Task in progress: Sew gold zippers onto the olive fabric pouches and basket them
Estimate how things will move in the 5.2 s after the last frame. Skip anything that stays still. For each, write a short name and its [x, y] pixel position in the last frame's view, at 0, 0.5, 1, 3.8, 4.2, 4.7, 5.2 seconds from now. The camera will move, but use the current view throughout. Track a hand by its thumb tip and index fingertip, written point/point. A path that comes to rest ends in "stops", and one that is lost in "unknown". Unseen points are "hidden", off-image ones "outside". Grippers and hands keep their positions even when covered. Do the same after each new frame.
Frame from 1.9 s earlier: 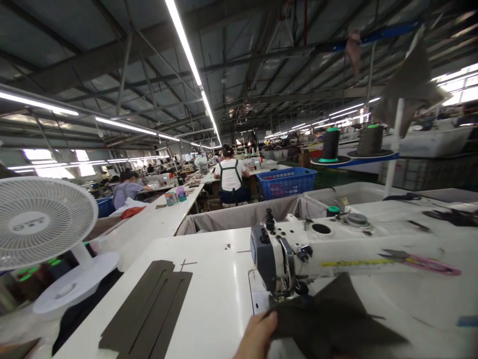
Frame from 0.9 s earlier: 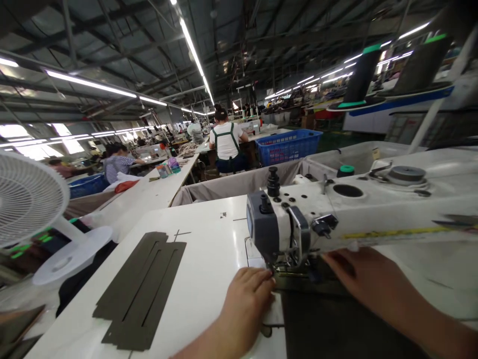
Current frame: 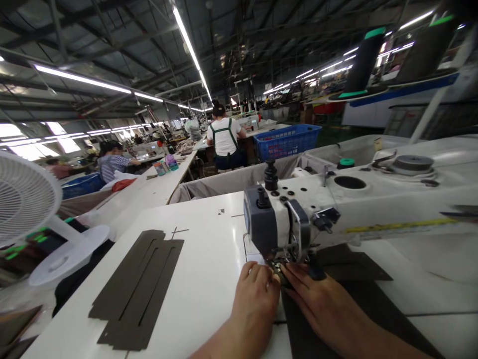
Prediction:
olive fabric pouch with gold zipper: [347, 304] [349, 295] [346, 288] [343, 332] [330, 320] [344, 322] [339, 316]
left hand: [278, 281]/[280, 280] [280, 275]/[282, 274] [279, 272]/[278, 276] [283, 312]/[283, 320] [280, 320]/[288, 310] [279, 310]/[290, 304] [279, 310]/[292, 306]
right hand: [293, 283]/[277, 270] [293, 278]/[274, 265] [299, 273]/[278, 270] unknown

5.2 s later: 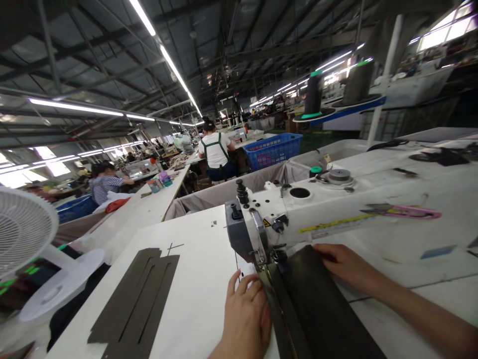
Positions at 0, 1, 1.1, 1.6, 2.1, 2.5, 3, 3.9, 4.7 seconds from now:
olive fabric pouch with gold zipper: [314, 307] [313, 310] [312, 309] [310, 314] [307, 307] [315, 315] [309, 312] [321, 312] [307, 291]
left hand: [265, 309]/[275, 304] [266, 311]/[274, 308] [265, 312]/[273, 308] [265, 312]/[272, 308] [256, 308]/[268, 290] [269, 304]/[278, 298] [267, 301]/[276, 293] [276, 329]/[283, 319] [270, 294]/[274, 288]
right hand: [315, 261]/[303, 263] [319, 271]/[305, 272] [318, 266]/[310, 270] [310, 257]/[307, 258] [284, 302]/[269, 283] [286, 301]/[269, 281] [283, 293]/[268, 278] outside/[287, 358] [294, 327]/[275, 317]

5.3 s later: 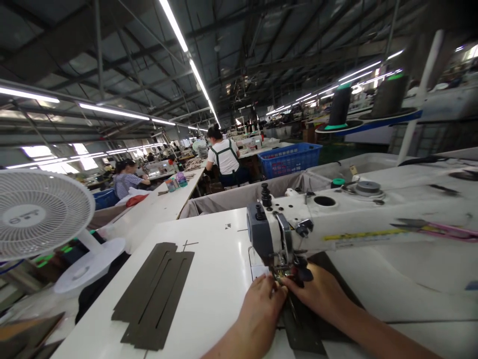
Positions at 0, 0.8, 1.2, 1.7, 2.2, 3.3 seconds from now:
olive fabric pouch with gold zipper: [314, 309] [329, 296] [326, 289] [321, 281] [318, 279] [314, 273]
left hand: [286, 295]/[289, 290] [289, 317]/[296, 310] [287, 303]/[293, 302] [277, 297]/[285, 290] [282, 296]/[286, 294] [281, 283]/[280, 291]
right hand: [288, 273]/[290, 274] outside/[294, 317] [306, 325]/[286, 300] [302, 304]/[282, 286] [302, 301]/[285, 289] [294, 283]/[280, 278]

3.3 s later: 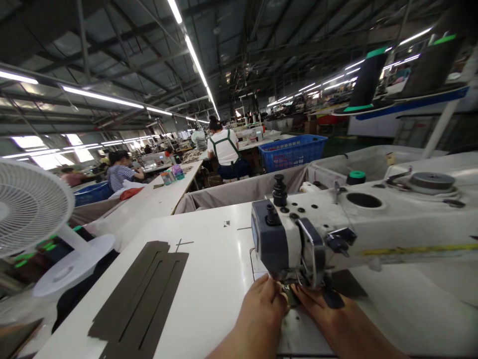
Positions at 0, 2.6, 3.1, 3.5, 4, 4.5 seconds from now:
olive fabric pouch with gold zipper: [332, 287] hidden [387, 334] [379, 327] [378, 323] [371, 320]

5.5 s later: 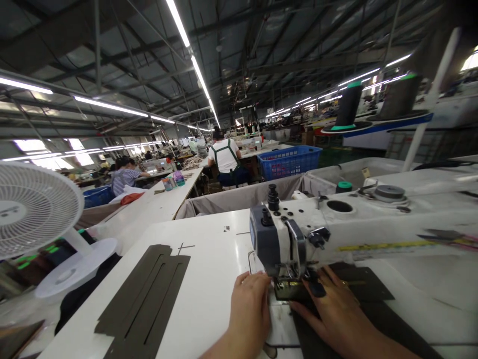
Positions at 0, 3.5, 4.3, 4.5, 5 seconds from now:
olive slotted zipper trim strip: hidden [227, 326] [224, 344] stops
left hand: [264, 289]/[276, 284] [239, 348]/[234, 320] outside outside outside
right hand: [295, 300]/[299, 280] outside outside outside unknown

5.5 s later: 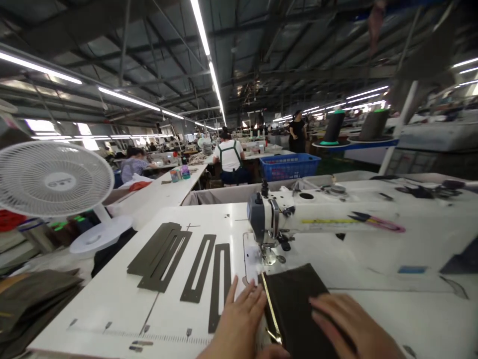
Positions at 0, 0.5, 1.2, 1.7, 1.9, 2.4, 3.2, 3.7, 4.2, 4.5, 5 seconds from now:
olive fabric pouch with gold zipper: [299, 309] [309, 305] [310, 299] [309, 300] [305, 294] [304, 286] [313, 293] [309, 284] [314, 291] [312, 289] [305, 275]
olive slotted zipper trim strip: [220, 284] [220, 284] [220, 284] [220, 284] [224, 284] [243, 311] [277, 298] [271, 291] [272, 291] [274, 294] [277, 283]
left hand: [282, 350]/[273, 297] [297, 347]/[274, 273] [300, 340]/[276, 272] [285, 336]/[286, 326] [253, 348]/[238, 289] [234, 323]/[242, 307] [268, 288]/[272, 280] [265, 287]/[274, 276] [266, 286]/[276, 277] [266, 285]/[272, 284] [270, 271]/[272, 273]
right hand: [314, 319]/[308, 297] [306, 258]/[312, 262] [295, 285]/[284, 266] [286, 300]/[276, 274] [287, 305]/[276, 276] [282, 298]/[271, 270] [286, 303]/[270, 274] [276, 284]/[268, 265] [276, 286]/[273, 266] [289, 299]/[271, 270] [287, 289]/[270, 262]

